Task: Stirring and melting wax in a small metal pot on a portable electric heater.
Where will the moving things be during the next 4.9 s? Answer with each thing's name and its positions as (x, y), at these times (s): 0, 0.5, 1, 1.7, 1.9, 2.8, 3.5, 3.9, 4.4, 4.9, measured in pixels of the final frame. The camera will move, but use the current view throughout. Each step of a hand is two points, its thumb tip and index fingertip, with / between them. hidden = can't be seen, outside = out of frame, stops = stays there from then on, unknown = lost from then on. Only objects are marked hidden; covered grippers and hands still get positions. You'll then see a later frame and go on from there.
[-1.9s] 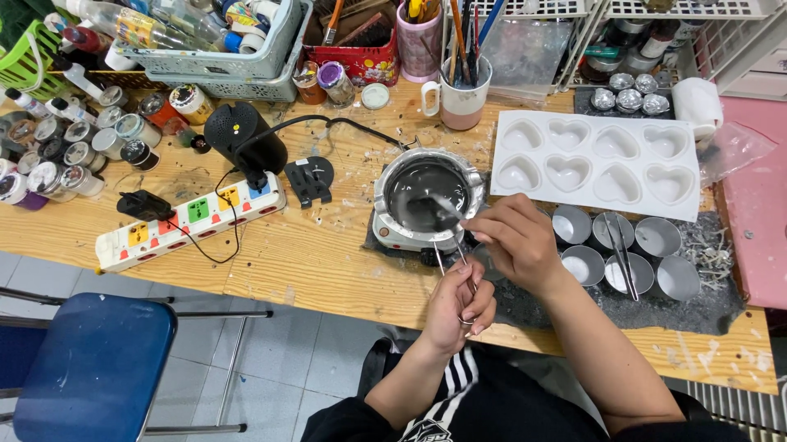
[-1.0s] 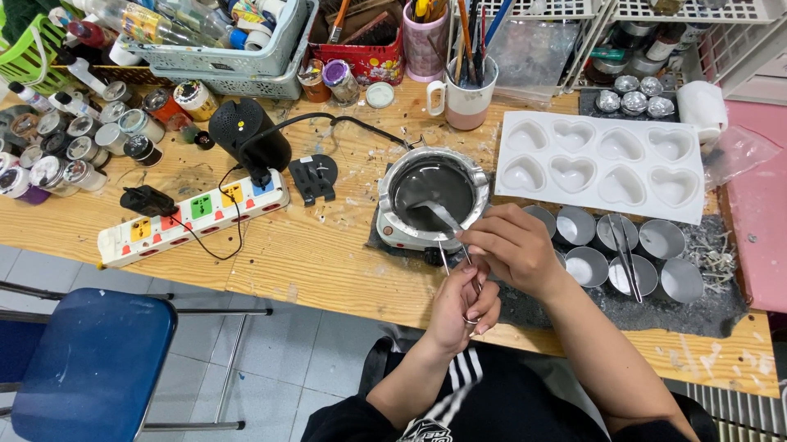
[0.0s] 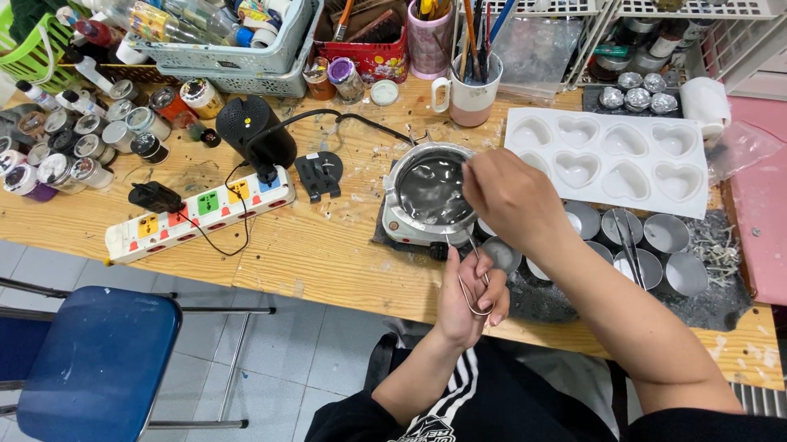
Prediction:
metal spoon: hidden hidden (427, 179) (473, 166) (482, 182) (461, 151) (481, 183) (476, 167) (445, 153) (432, 187)
left hand: (445, 245)/(480, 272) (447, 246)/(470, 276) (445, 243)/(467, 275) (448, 246)/(474, 276) (448, 246)/(473, 275) (451, 244)/(476, 274) (448, 243)/(472, 274) (451, 244)/(476, 275) (447, 241)/(469, 273) (444, 239)/(460, 274)
right hand: (466, 170)/(480, 175) (430, 149)/(439, 143) (452, 173)/(446, 164) (498, 171)/(495, 159) (501, 186)/(503, 173) (487, 158)/(475, 149) (509, 185)/(507, 171) (492, 146)/(489, 151) (446, 136)/(450, 129) (440, 173)/(437, 171)

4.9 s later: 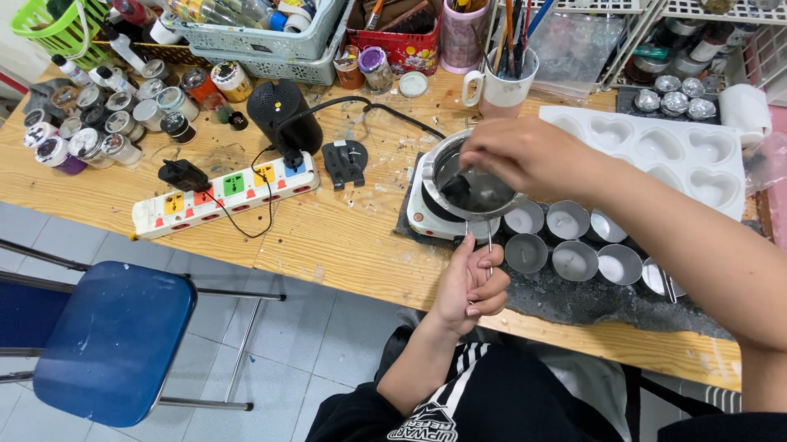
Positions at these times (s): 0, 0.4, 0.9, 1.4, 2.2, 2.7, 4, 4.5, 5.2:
metal spoon: (462, 178) (466, 162) (470, 143) (466, 155) (493, 142) (512, 165) (507, 133) (478, 143) (486, 147)
left hand: (466, 233)/(482, 268) (465, 233)/(489, 267) (465, 233)/(484, 268) (465, 234)/(482, 270) (457, 228)/(471, 263) (459, 229)/(474, 263) (412, 214)/(422, 218) (406, 195)/(417, 192) (407, 192)/(413, 192)
right hand: (472, 164)/(469, 162) (498, 121)/(513, 128) (468, 106)/(485, 114) (450, 122)/(462, 121) (539, 142)/(513, 137) (539, 176)/(534, 164) (513, 125)/(516, 118) (482, 136)/(482, 131) (491, 129)/(498, 125)

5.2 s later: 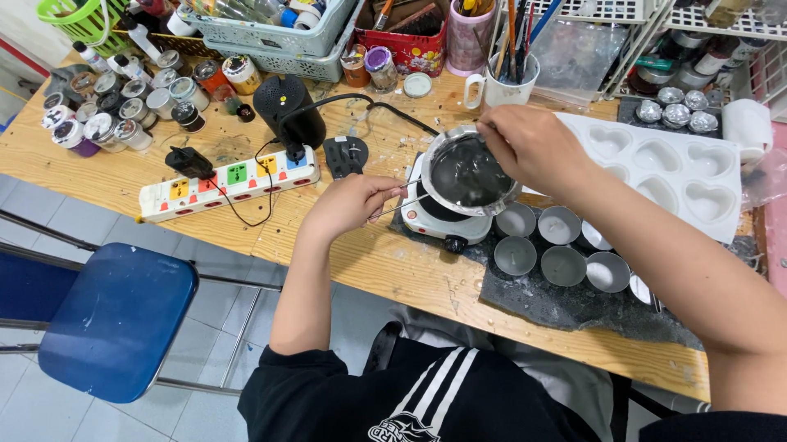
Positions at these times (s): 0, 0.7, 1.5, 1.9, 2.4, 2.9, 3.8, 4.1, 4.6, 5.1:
metal spoon: (476, 150) (461, 144) (456, 165) (446, 173) (457, 190) (509, 151) (445, 155) (486, 151) (448, 153) (453, 156)
left hand: (400, 191)/(406, 191) (397, 192)/(405, 191) (396, 192)/(402, 194) (397, 192)/(404, 194) (393, 193)/(402, 197) (421, 231)/(422, 234) (437, 244)/(439, 231) stops
right hand: (481, 132)/(488, 128) (468, 137)/(471, 128) (473, 159)/(469, 155) (465, 174)/(450, 166) (486, 188)/(471, 183) (522, 115)/(526, 120) (442, 147)/(449, 140) (478, 123)/(497, 124) (446, 130)/(458, 128) (451, 137)/(456, 131)

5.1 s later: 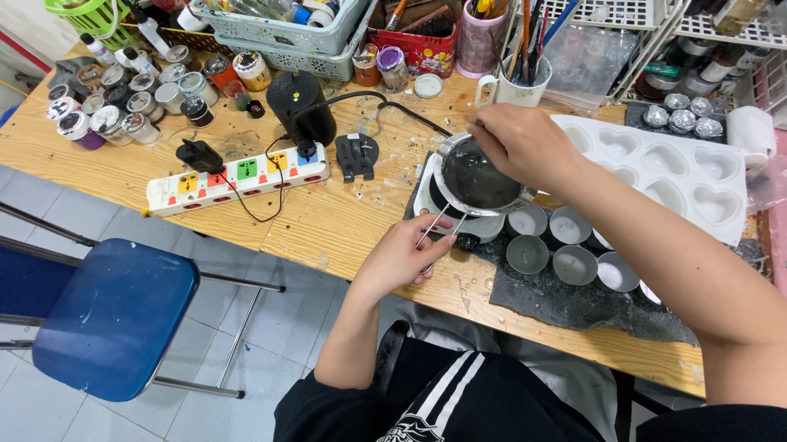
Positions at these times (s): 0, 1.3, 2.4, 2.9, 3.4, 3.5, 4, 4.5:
metal spoon: (472, 150) (541, 178) (526, 182) (550, 182) (539, 175) (542, 171) (540, 153) (522, 184)
left hand: (454, 242)/(452, 230) (518, 247)/(524, 261) (527, 257)/(533, 266) (531, 256)/(536, 267) (529, 253)/(533, 263) stops
right hand: (472, 131)/(477, 125) (558, 165)/(547, 172) (546, 192)/(546, 186) (571, 168)/(560, 176) (578, 155)/(562, 165) (579, 155)/(563, 163) (568, 169)/(565, 169) (543, 205)/(540, 196)

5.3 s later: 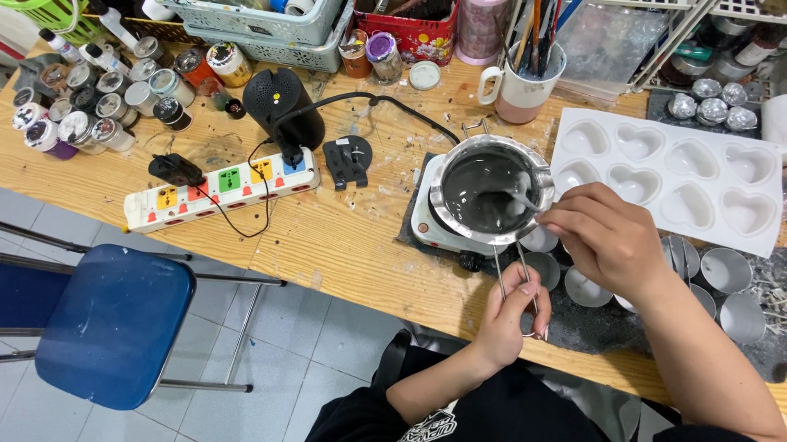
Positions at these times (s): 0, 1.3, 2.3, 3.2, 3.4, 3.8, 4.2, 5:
metal spoon: (528, 204) (510, 200) hidden (507, 190) (495, 183) (475, 173) (494, 165) (518, 170)
left hand: (530, 283)/(535, 291) (503, 250)/(538, 283) (502, 255)/(535, 288) (501, 256)/(529, 292) (501, 256)/(529, 294) (500, 256)/(528, 294) stops
right hand: (548, 223)/(545, 213) (515, 151)/(528, 152) (512, 144)/(525, 145) (516, 135)/(535, 145) (499, 132)/(509, 134) (474, 150)/(486, 148) (529, 171)/(511, 162) (556, 186)/(547, 172)

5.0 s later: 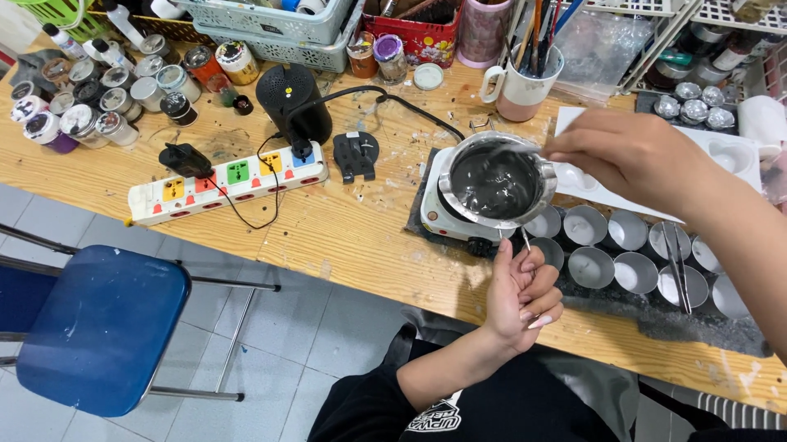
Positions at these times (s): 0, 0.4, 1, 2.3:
metal spoon: (526, 150) (538, 173) (530, 187) (511, 151)
right hand: (562, 163)/(553, 151) (556, 180)/(566, 167) (541, 182)/(542, 182) (519, 115)/(536, 121)

